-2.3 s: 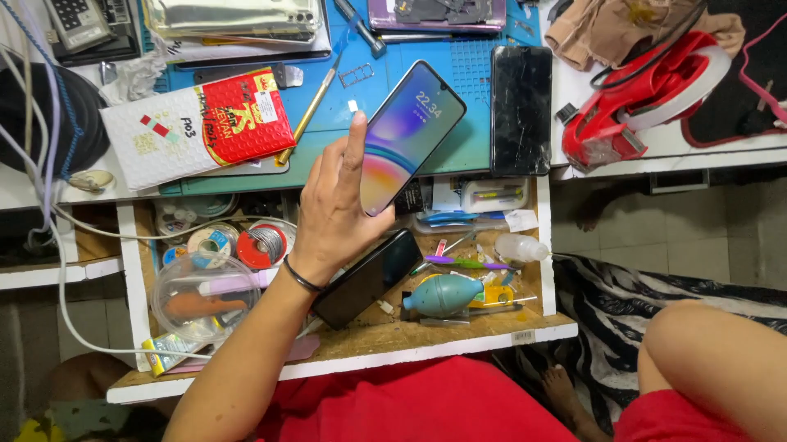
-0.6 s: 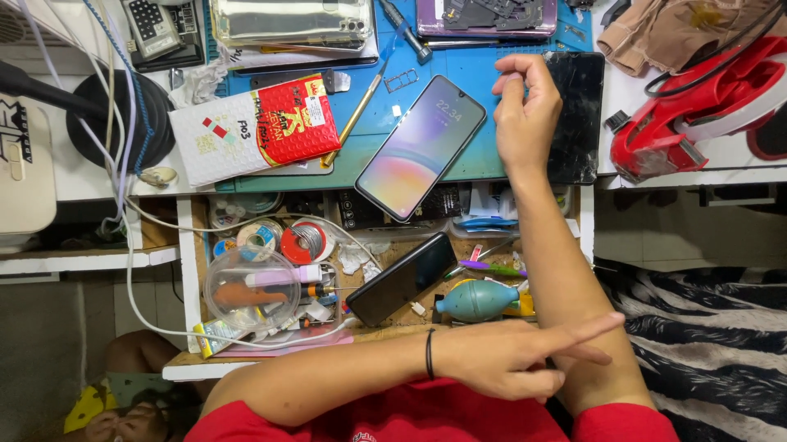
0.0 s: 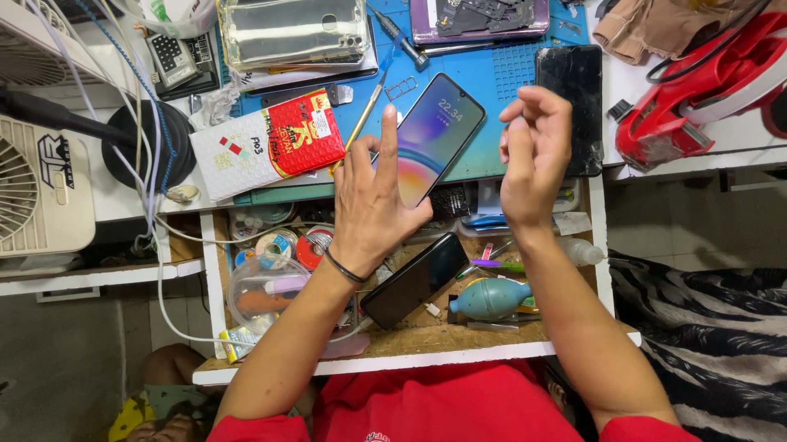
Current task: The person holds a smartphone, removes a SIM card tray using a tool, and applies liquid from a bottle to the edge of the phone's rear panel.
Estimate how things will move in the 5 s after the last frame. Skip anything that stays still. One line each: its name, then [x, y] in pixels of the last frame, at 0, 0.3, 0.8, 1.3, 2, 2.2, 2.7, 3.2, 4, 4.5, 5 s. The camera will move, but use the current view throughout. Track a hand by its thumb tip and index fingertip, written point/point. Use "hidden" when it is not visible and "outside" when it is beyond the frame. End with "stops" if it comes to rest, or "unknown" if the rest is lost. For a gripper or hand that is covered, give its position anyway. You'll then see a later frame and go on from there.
silver smartphone: [433, 138] [457, 146] [493, 167] [484, 177] [480, 219] [476, 222] [529, 187] [508, 200] [478, 206] [456, 211] [448, 211]
SIM ejector pin on blue cord: [160, 201] [160, 201] hidden hidden [429, 208] [411, 197] [457, 229] [457, 215] [404, 173] [399, 179] [406, 183]
left hand: [423, 198]/[388, 112] [462, 228]/[379, 144] [219, 215]/[187, 187] [158, 92]/[148, 131] [400, 132]/[405, 116] [382, 128]/[395, 111] [455, 249]/[457, 207] [458, 219]/[451, 213] [403, 178]/[406, 161] [414, 180]/[416, 160] [405, 186]/[405, 173]
right hand: [517, 123]/[521, 98] [467, 173]/[467, 129] [509, 165]/[487, 179] [491, 179]/[457, 141] [494, 199]/[468, 209] [488, 210]/[460, 214] [547, 172]/[519, 174] [524, 181]/[499, 186] [490, 185]/[459, 172] [460, 199]/[445, 197] [452, 204]/[437, 198]

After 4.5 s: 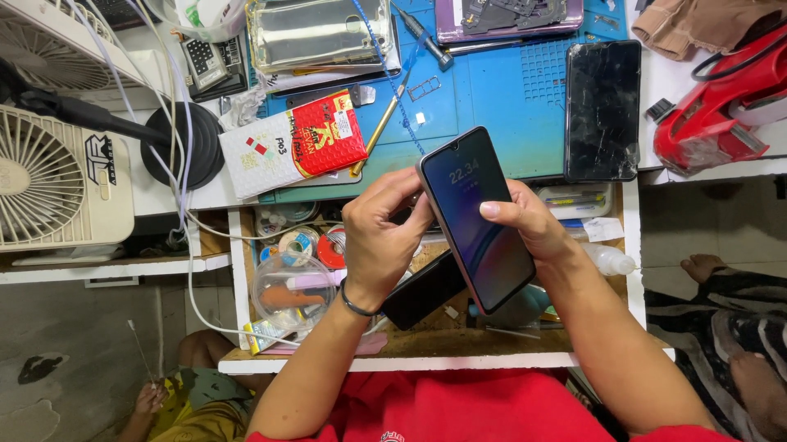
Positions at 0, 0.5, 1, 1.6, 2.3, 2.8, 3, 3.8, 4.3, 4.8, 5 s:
silver smartphone: [477, 220] [468, 219] [487, 228] [509, 222] [497, 212] [494, 217] [491, 213] [489, 212] [480, 213] [490, 197] [483, 198]
SIM ejector pin on blue cord: [419, 187] [424, 192] [429, 197] [448, 197] [413, 176] [435, 185] [440, 177] [430, 184] [419, 201] [264, 206] [205, 208]
left hand: [434, 189]/[436, 169] [425, 194]/[425, 181] [438, 200]/[440, 178] [461, 207]/[446, 189] [421, 166]/[418, 153] [442, 174]/[445, 170] [443, 175]/[446, 171] [440, 174]/[444, 172] [426, 188]/[427, 185] [239, 178]/[227, 174] [400, 150]/[411, 152]
right hand: [481, 209]/[466, 205] [472, 214]/[457, 206] [489, 219]/[479, 212] [510, 206]/[491, 194] [507, 195]/[455, 160] [500, 193]/[472, 181] [491, 193]/[485, 188] [491, 195]/[477, 181] [474, 208]/[498, 118] [492, 179]/[527, 109] [481, 184]/[520, 109]

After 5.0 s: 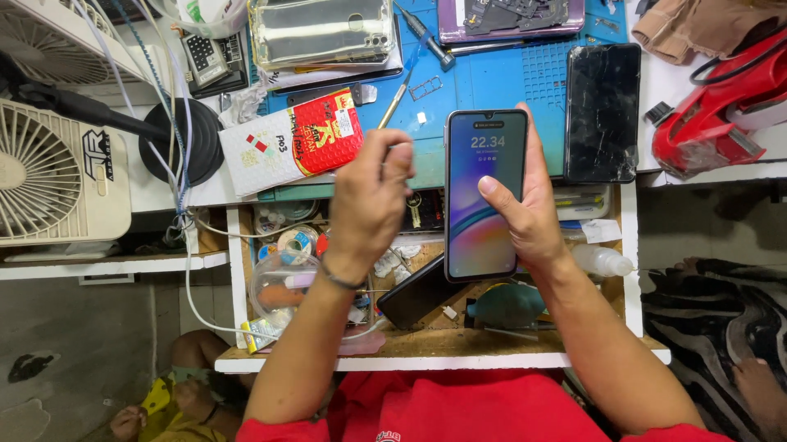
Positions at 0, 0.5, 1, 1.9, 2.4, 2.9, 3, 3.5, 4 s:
silver smartphone: [484, 195] [487, 195] [489, 192] [490, 190] [493, 189] [492, 189] [491, 189] [519, 178] [571, 157]
white SIM tray with red card: hidden hidden hidden hidden [456, 127] [454, 128] [453, 129] [442, 110] [504, 56]
left hand: [404, 145]/[413, 148] [444, 129]/[440, 144] [444, 128]/[446, 146] [439, 123]/[447, 141] [430, 122]/[443, 144] [431, 122]/[443, 145] [429, 121]/[442, 143] [424, 105]/[441, 124] [516, 55]/[496, 77]
right hand: [483, 181]/[521, 107] [484, 182]/[535, 109] [485, 178]/[533, 106] [485, 174]/[533, 104] [492, 171]/[539, 102] [492, 168]/[532, 103] [491, 168]/[530, 104] [524, 158]/[563, 94] [586, 140]/[639, 75]

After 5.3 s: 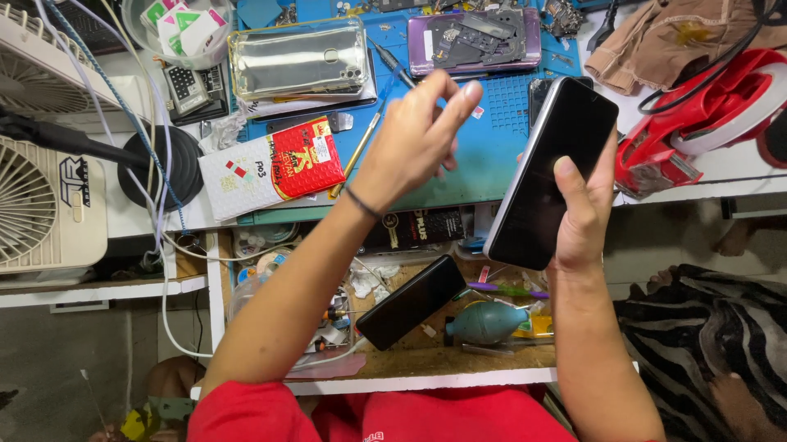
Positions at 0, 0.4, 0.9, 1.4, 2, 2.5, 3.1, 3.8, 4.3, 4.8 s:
silver smartphone: [551, 174] [491, 188] [493, 182] [486, 177] [505, 184] [500, 187] [499, 187] [495, 191] [502, 182] [506, 182]
left hand: [477, 89]/[458, 120] [505, 265]/[441, 158] [435, 226]/[463, 185] [449, 232]/[458, 189] [392, 197]/[402, 250] [356, 203]/[378, 190] [452, 246]/[463, 200] [439, 251]/[473, 219] [402, 152]/[401, 137] [391, 151]/[386, 152]
right hand: [559, 159]/[598, 103] [537, 180]/[519, 136] [542, 170]/[459, 171] [481, 204]/[517, 124] [502, 211]/[490, 138] [492, 209]/[502, 137] [473, 214]/[523, 136] [476, 214]/[519, 143] [491, 201]/[515, 139] [496, 198]/[519, 138]

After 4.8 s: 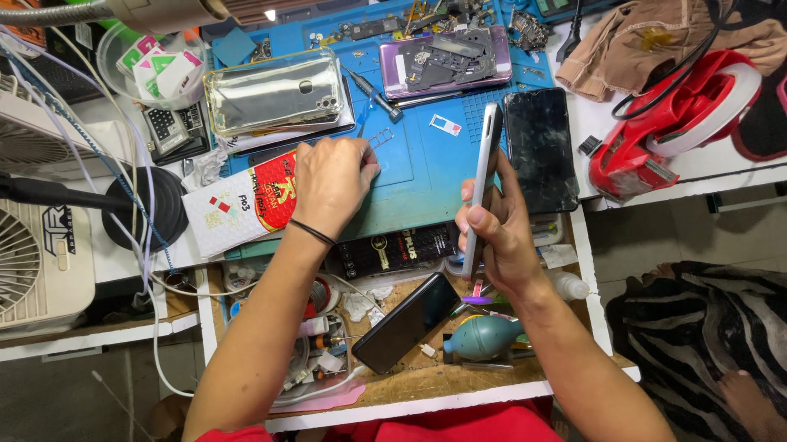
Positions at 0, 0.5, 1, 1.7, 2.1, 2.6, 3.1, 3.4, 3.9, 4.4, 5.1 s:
silver smartphone: [482, 192] [484, 188] [485, 186] [487, 185] [485, 184] [488, 186] [489, 187] [488, 186] [490, 185] [484, 188] [436, 188]
left hand: [371, 169]/[366, 170] [359, 157]/[359, 162] [365, 146]/[363, 145] [358, 149]/[361, 149] [361, 144]/[360, 136] [367, 147]/[365, 143] [369, 135]/[372, 136] [370, 129]/[370, 130] [365, 146]/[361, 145] [421, 239]/[433, 195] [403, 244]/[406, 205]
right hand: [473, 209]/[492, 148] [476, 206]/[495, 145] [479, 206]/[496, 146] [479, 205]/[497, 145] [479, 206]/[496, 145] [479, 205]/[498, 144] [480, 205]/[497, 145] [481, 205]/[496, 144] [481, 205]/[498, 146] [476, 210]/[494, 147] [497, 206]/[481, 161]

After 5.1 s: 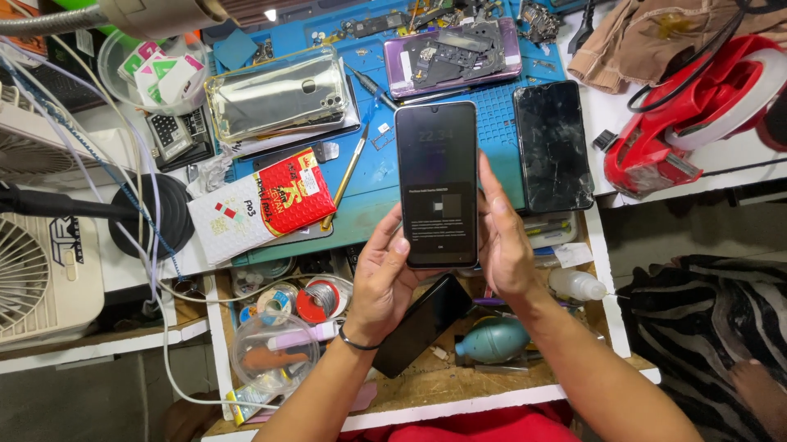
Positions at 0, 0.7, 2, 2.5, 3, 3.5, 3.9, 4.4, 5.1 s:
silver smartphone: [438, 185] [436, 188] [433, 177] [422, 178] [447, 187] [445, 190] [451, 191] [476, 183] [488, 185]
left hand: [406, 243]/[407, 204] [400, 244]/[402, 205] [397, 236]/[394, 193] [390, 237]/[386, 196] [422, 250]/[406, 194] [445, 284]/[403, 189] [447, 282]/[409, 190] [445, 272]/[435, 223] [407, 250]/[441, 242]
right hand: [500, 203]/[483, 157] [489, 228]/[479, 174] [481, 212]/[474, 156] [475, 210]/[465, 154] [486, 194]/[444, 170] [485, 185]/[444, 171] [495, 184]/[452, 173] [448, 228]/[498, 140] [483, 219]/[465, 155]

